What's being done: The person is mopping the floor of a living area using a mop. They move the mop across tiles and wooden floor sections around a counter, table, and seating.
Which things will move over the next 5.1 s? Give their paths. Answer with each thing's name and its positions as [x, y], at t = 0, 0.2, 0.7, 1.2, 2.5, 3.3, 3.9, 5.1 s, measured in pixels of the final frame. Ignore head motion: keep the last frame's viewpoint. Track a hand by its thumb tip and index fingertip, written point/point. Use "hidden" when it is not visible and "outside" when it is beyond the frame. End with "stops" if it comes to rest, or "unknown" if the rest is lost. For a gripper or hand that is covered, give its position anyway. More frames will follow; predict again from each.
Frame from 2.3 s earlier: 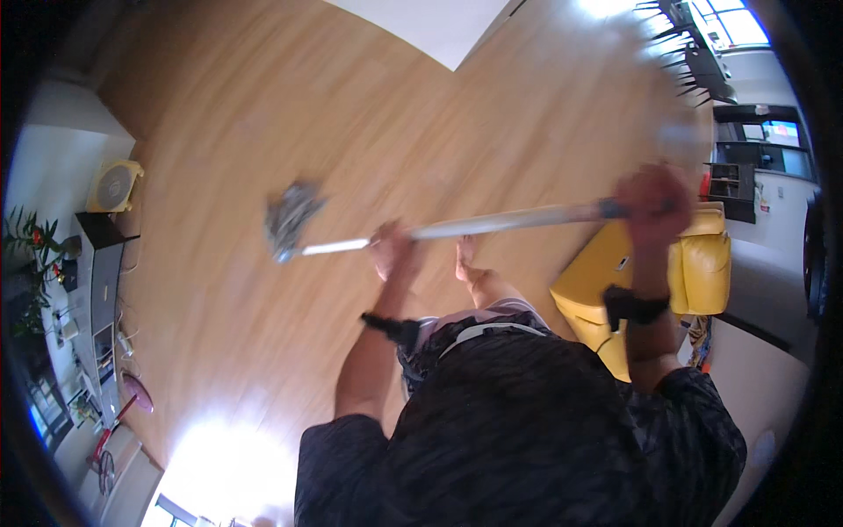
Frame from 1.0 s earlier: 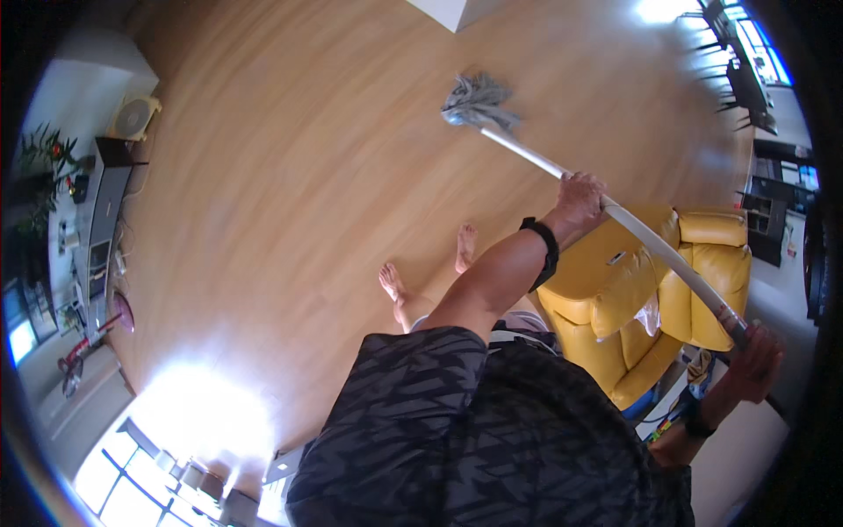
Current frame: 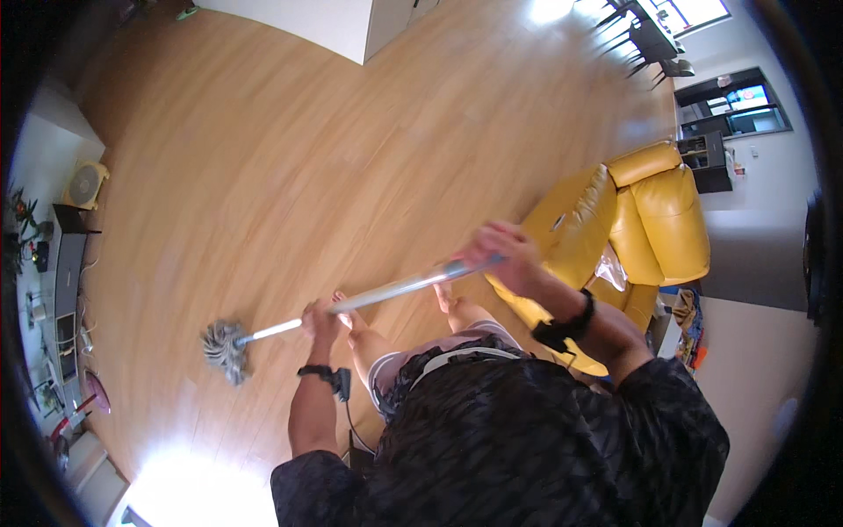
string mop with white handle: [323, 312] [416, 245] [501, 197] [323, 384] [432, 268] [299, 400] [320, 241] [249, 177]
left hand: [337, 308]/[329, 309] [435, 252]/[423, 245] [552, 208]/[550, 204] [342, 364]/[338, 363] [494, 243]/[488, 239] [312, 350]/[309, 347] [325, 188]/[321, 190] [250, 114]/[247, 116]
right hand: [487, 237]/[492, 250] [659, 212]/[651, 223] [743, 257]/[739, 253] [460, 274]/[469, 288] [726, 125]/[723, 130] [254, 244]/[286, 236] unknown

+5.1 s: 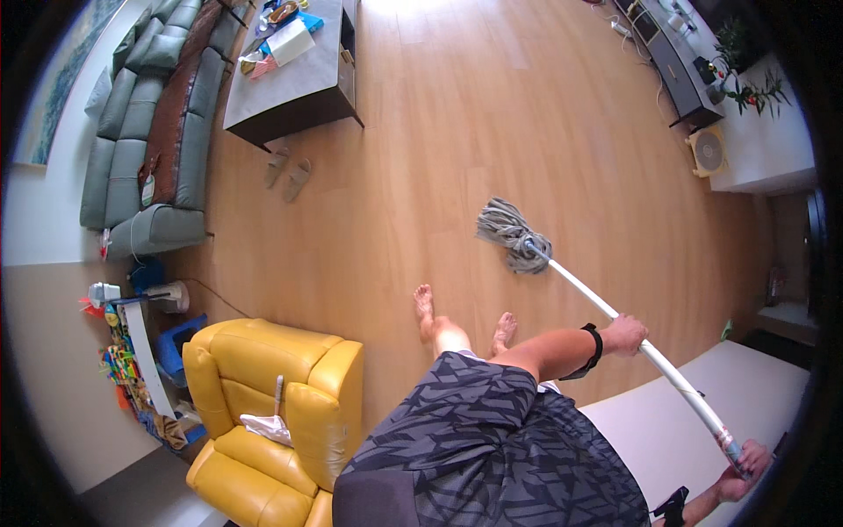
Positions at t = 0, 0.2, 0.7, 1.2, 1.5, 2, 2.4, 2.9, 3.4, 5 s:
string mop with white handle: [609, 311] [587, 299] [319, 246] [380, 288] [583, 287] [556, 306] [344, 340] [473, 373] [618, 429] [582, 480]
left hand: [633, 347]/[635, 343] [618, 336]/[620, 331] [363, 237]/[364, 240] [416, 284]/[416, 283] [619, 299]/[619, 295] [600, 313]/[603, 310] [380, 324]/[380, 321] [505, 359]/[505, 356] [619, 447]/[619, 442] [557, 480]/[561, 477]

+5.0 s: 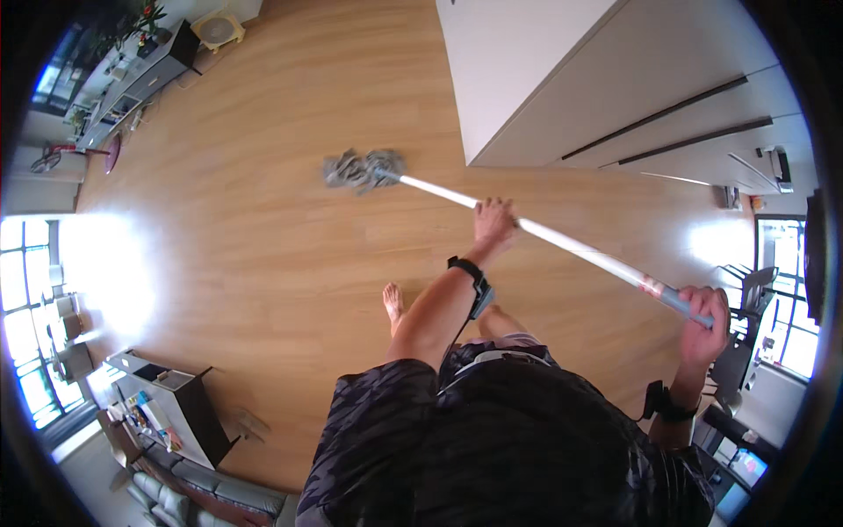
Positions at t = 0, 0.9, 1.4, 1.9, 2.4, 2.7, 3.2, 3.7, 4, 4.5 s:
string mop with white handle: [479, 206] [341, 326] [492, 325] [608, 350] [618, 326] [635, 358] [630, 390] [651, 425] [667, 428] [644, 452]
left hand: [510, 221]/[509, 212] [359, 334]/[356, 331] [478, 318]/[472, 314] [564, 321]/[565, 303] [556, 269]/[555, 275] [584, 290]/[578, 294] [637, 254]/[634, 259] [692, 362]/[691, 365] [681, 419]/[675, 416] [694, 380]/[691, 377]
right hand: [712, 294]/[703, 311] [485, 305]/[486, 322] [644, 415]/[635, 428] [631, 488]/[620, 490] [677, 446]/[668, 449] [655, 492]/[649, 490] [599, 511]/[597, 508] [627, 452]/[621, 457] [669, 420]/[665, 422] [650, 445]/[643, 448]

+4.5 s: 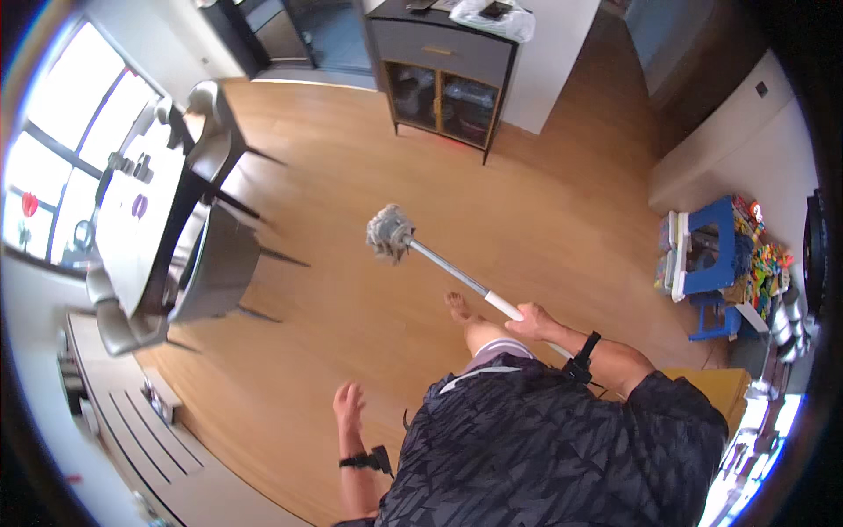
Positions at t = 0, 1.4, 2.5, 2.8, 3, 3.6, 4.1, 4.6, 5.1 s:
string mop with white handle: [520, 316] [385, 97] [288, 53] [262, 57] [245, 60] [211, 81] [164, 96] [156, 117] [144, 120]
left hand: [354, 391]/[355, 390] [244, 135]/[247, 139] [199, 103]/[201, 104] [189, 108]/[191, 110] [177, 115]/[179, 116] [152, 136]/[154, 137] [139, 159]/[142, 160] [118, 168]/[120, 169] [107, 186]/[107, 191]
right hand: [506, 331]/[516, 326] [384, 105]/[388, 103] [291, 54]/[292, 51] [264, 59]/[264, 55] [247, 63]/[248, 59] [210, 81]/[215, 80] [163, 100]/[164, 98] [157, 113]/[158, 112] [147, 114]/[148, 113]

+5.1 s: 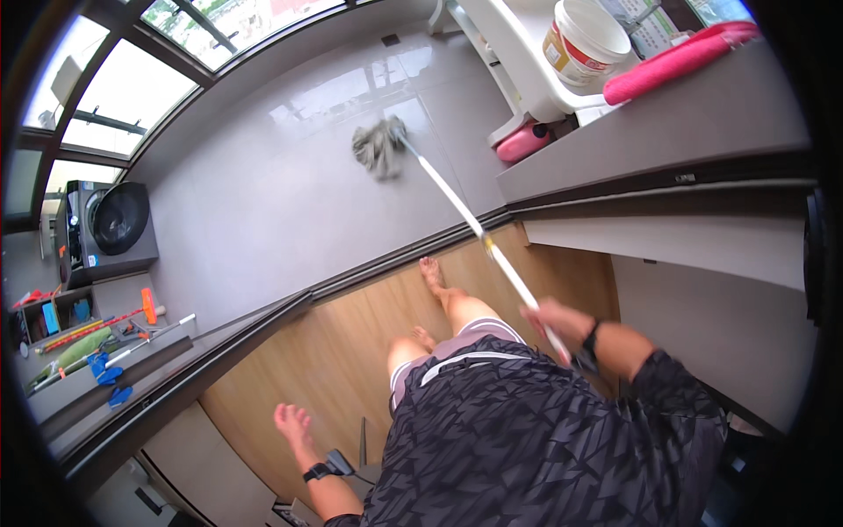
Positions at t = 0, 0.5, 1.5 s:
string mop with white handle: [485, 240] [441, 168] [420, 100]
left hand: [288, 405]/[281, 402] [189, 402]/[196, 394] [183, 410]/[190, 402]
right hand: [525, 310]/[531, 322] [485, 248]/[497, 269] [454, 178]/[458, 186]

